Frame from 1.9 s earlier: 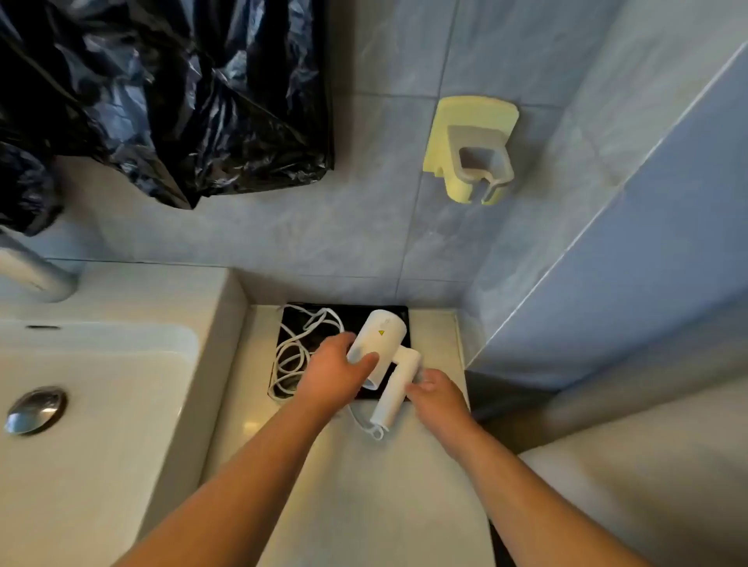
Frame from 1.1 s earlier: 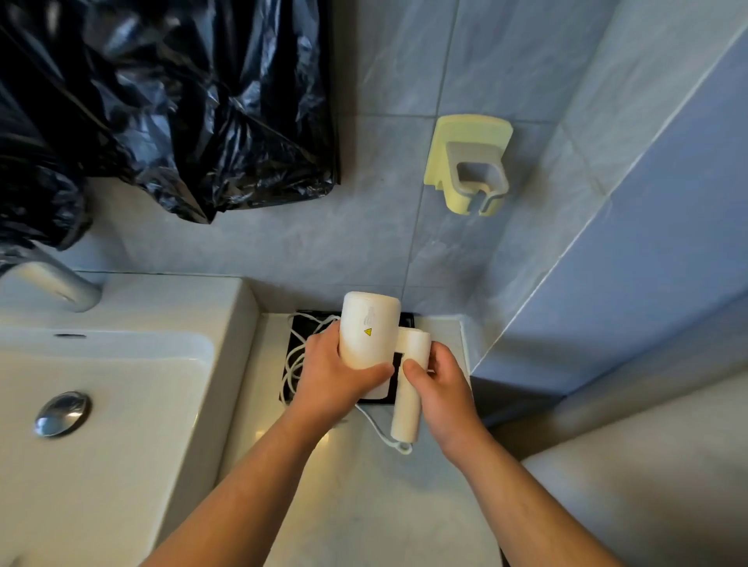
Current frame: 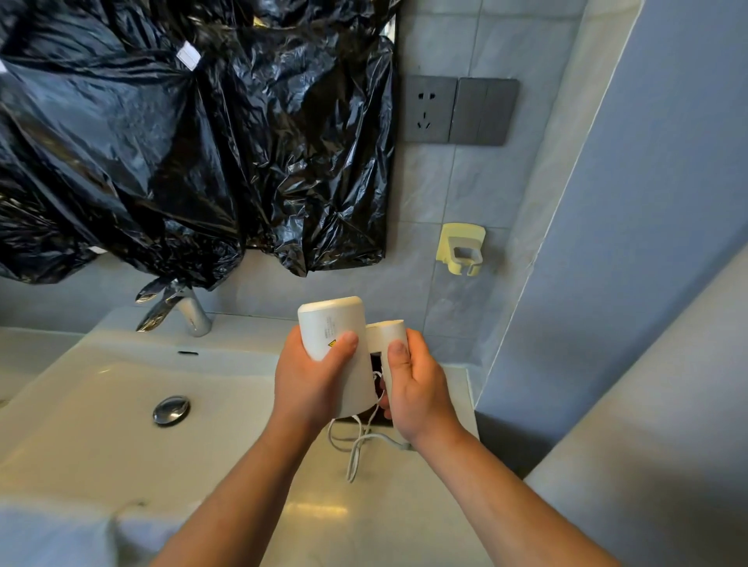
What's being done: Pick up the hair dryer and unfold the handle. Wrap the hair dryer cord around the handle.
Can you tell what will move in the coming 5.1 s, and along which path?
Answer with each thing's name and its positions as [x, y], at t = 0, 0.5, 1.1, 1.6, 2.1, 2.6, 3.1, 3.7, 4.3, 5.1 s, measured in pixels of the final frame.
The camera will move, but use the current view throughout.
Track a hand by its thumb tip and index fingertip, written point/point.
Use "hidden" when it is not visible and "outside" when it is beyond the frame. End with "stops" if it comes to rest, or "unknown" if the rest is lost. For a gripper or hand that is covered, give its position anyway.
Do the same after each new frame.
white hair dryer with cord: [353, 355] [325, 348] [316, 357] [304, 336] [314, 392] [292, 363] [284, 336] [322, 330] [329, 291] [320, 207]
left hand: [350, 336]/[338, 333] [329, 331]/[316, 331] [323, 345]/[316, 321] [292, 319]/[296, 315] [332, 355]/[323, 304] [295, 309]/[296, 302] [265, 274]/[271, 277] [267, 308]/[295, 242] [276, 295]/[296, 246] [294, 241]/[287, 231]
right hand: [392, 338]/[382, 347] [363, 346]/[352, 348] [344, 362]/[352, 364] [373, 326]/[379, 323] [346, 297]/[346, 296] [351, 314]/[352, 337] [310, 359]/[336, 315] [339, 327]/[350, 302] [368, 259]/[369, 245] [357, 270]/[347, 291]

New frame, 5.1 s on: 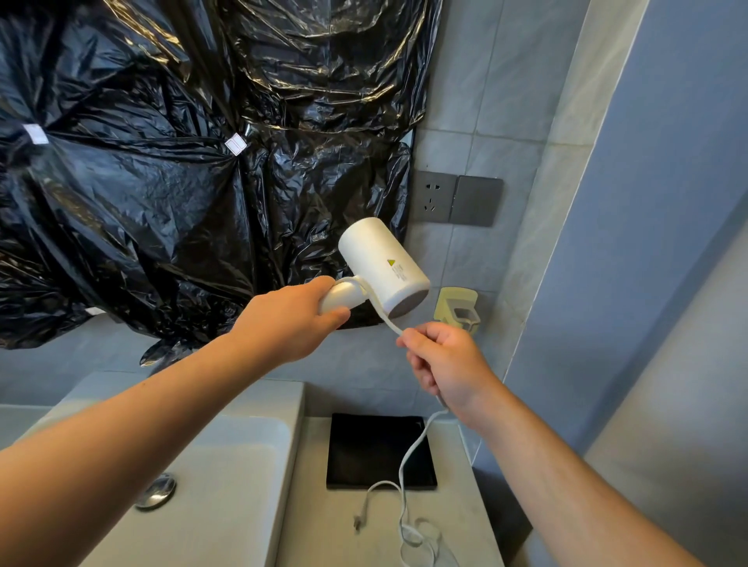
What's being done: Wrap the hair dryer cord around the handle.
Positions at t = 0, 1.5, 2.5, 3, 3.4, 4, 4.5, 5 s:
white hair dryer with cord: [372, 277] [388, 412] [374, 275] [378, 276] [388, 300] [385, 412] [375, 372] [380, 330]
left hand: [347, 306]/[335, 296] [338, 400]/[361, 377] [355, 307]/[340, 302] [362, 288]/[358, 322] [376, 303]/[358, 348] [343, 417]/[327, 365] [361, 370]/[323, 348] [365, 349]/[337, 328]
right hand: [406, 331]/[399, 349] [409, 357]/[421, 360] [374, 313]/[382, 343] [381, 321]/[380, 346] [393, 329]/[396, 346] [416, 392]/[400, 379] [381, 345]/[377, 347] [383, 339]/[376, 341]

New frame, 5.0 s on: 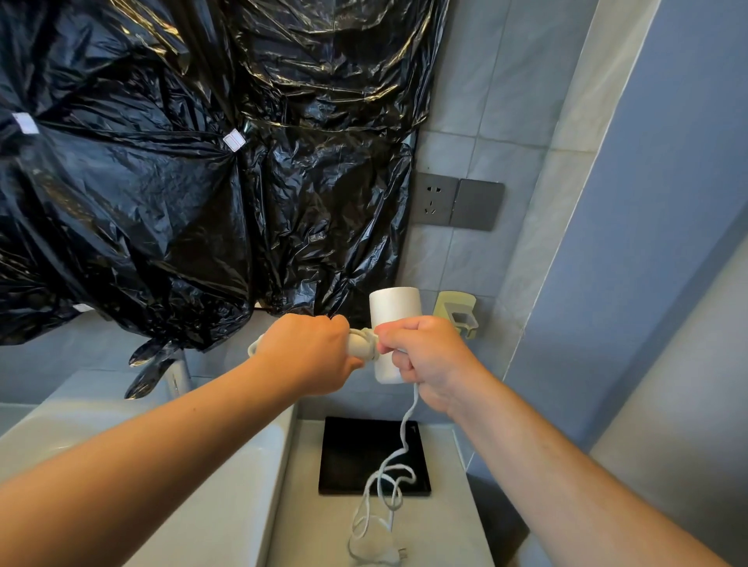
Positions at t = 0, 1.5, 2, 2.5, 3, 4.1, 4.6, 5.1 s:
white hair dryer with cord: [379, 334] [396, 331] [386, 348] [395, 464] [379, 368] [377, 307] [376, 306] [396, 352]
left hand: [363, 354]/[335, 332] [376, 323]/[358, 382] [369, 335]/[344, 385] [369, 461]/[330, 415] [354, 361]/[330, 357] [349, 370]/[340, 360] [371, 377]/[361, 369] [403, 429]/[396, 421]
right hand: [382, 344]/[375, 346] [397, 365]/[395, 351] [411, 373]/[392, 358] [400, 386]/[387, 384] [391, 349]/[385, 357] [378, 344]/[366, 347] [399, 342]/[393, 349] [410, 351]/[409, 348]

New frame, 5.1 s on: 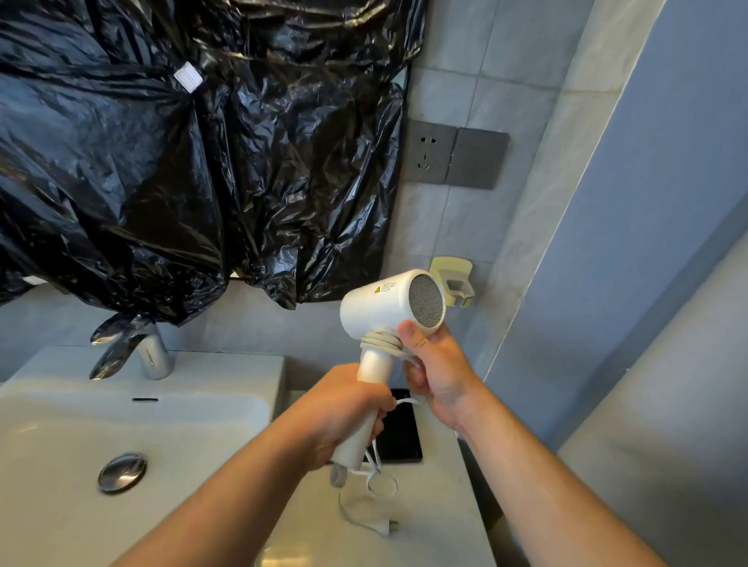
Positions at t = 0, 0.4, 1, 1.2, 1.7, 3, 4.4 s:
white hair dryer with cord: [385, 326] [435, 392] [411, 489] [403, 492] [386, 466] [359, 461] [367, 483]
left hand: [392, 411]/[385, 401] [460, 450]/[459, 467] [402, 480]/[395, 462] [387, 486]/[380, 476] [389, 470]/[388, 451] [376, 470]/[330, 449] [376, 515]/[344, 420]
right hand: [399, 325]/[399, 321] [435, 375]/[435, 364] [417, 483]/[380, 470] [411, 466]/[389, 486] [396, 477]/[395, 479] [385, 482]/[387, 508] [386, 494]/[395, 497]

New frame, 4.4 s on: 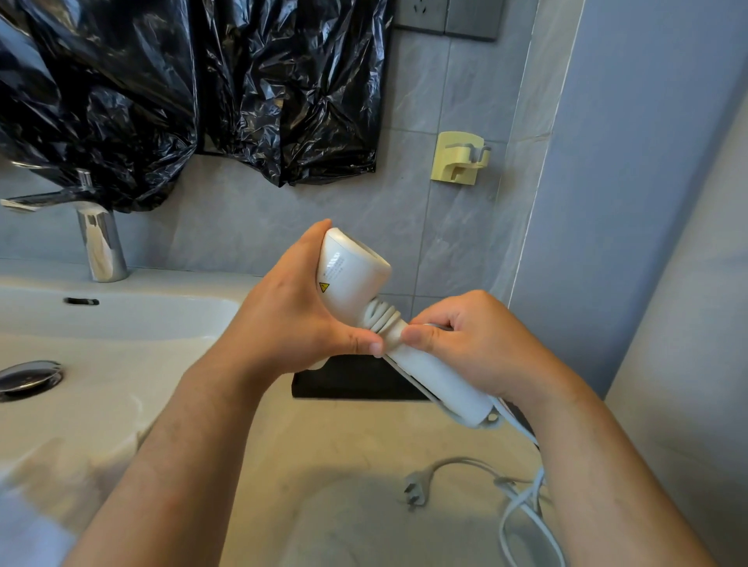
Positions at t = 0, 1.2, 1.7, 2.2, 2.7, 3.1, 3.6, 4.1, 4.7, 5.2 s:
white hair dryer with cord: [369, 313] [381, 330] [382, 287] [358, 257] [348, 264] [357, 281] [380, 291] [386, 305] [358, 329] [357, 320]
left hand: [385, 354]/[333, 220] [390, 317]/[354, 243] [376, 258]/[344, 241] [345, 224]/[293, 214] [348, 247]/[276, 211] [357, 257]/[311, 224] [410, 303]/[342, 202] [405, 344]/[356, 199] [371, 308]/[339, 255] [354, 281]/[343, 257]
right hand: [399, 327]/[412, 349] [412, 316]/[424, 339] [437, 286]/[425, 278] [397, 294]/[387, 287] [373, 316]/[366, 334] [394, 312]/[399, 307] [411, 315]/[389, 301] [409, 311]/[392, 314] [389, 357]/[384, 346] [404, 306]/[399, 317]

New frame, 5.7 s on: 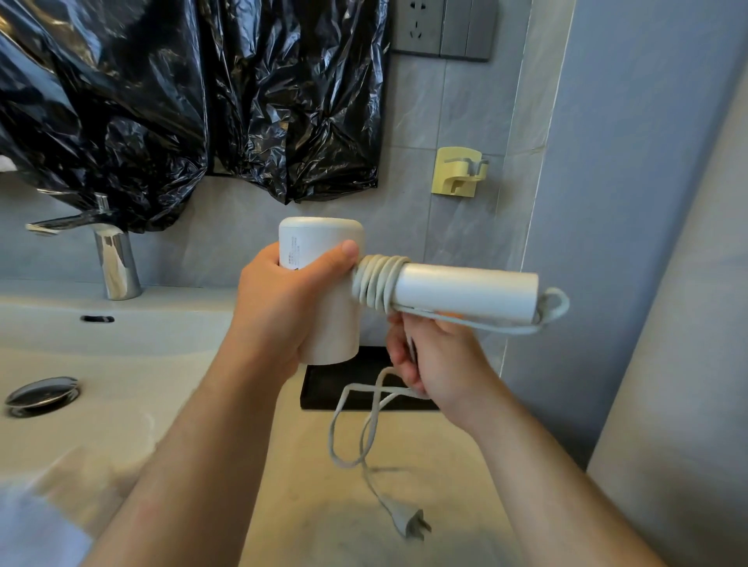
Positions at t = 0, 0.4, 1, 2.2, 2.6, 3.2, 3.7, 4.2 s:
white hair dryer with cord: [365, 284] [338, 268] [357, 289] [376, 298] [358, 326] [359, 329] [382, 291] [376, 279]
left hand: [350, 248]/[337, 258] [329, 235]/[280, 236] [364, 265]/[314, 233] [397, 317]/[335, 206] [368, 296]/[340, 232] [363, 298]/[345, 242] [383, 262]/[331, 245] [402, 279]/[335, 234]
right hand: [400, 305]/[391, 336] [369, 334]/[373, 355] [405, 298]/[426, 301] [420, 299]/[411, 310] [396, 338]/[399, 347] [416, 334]/[399, 341] [408, 325]/[401, 291] [396, 303]/[389, 278]

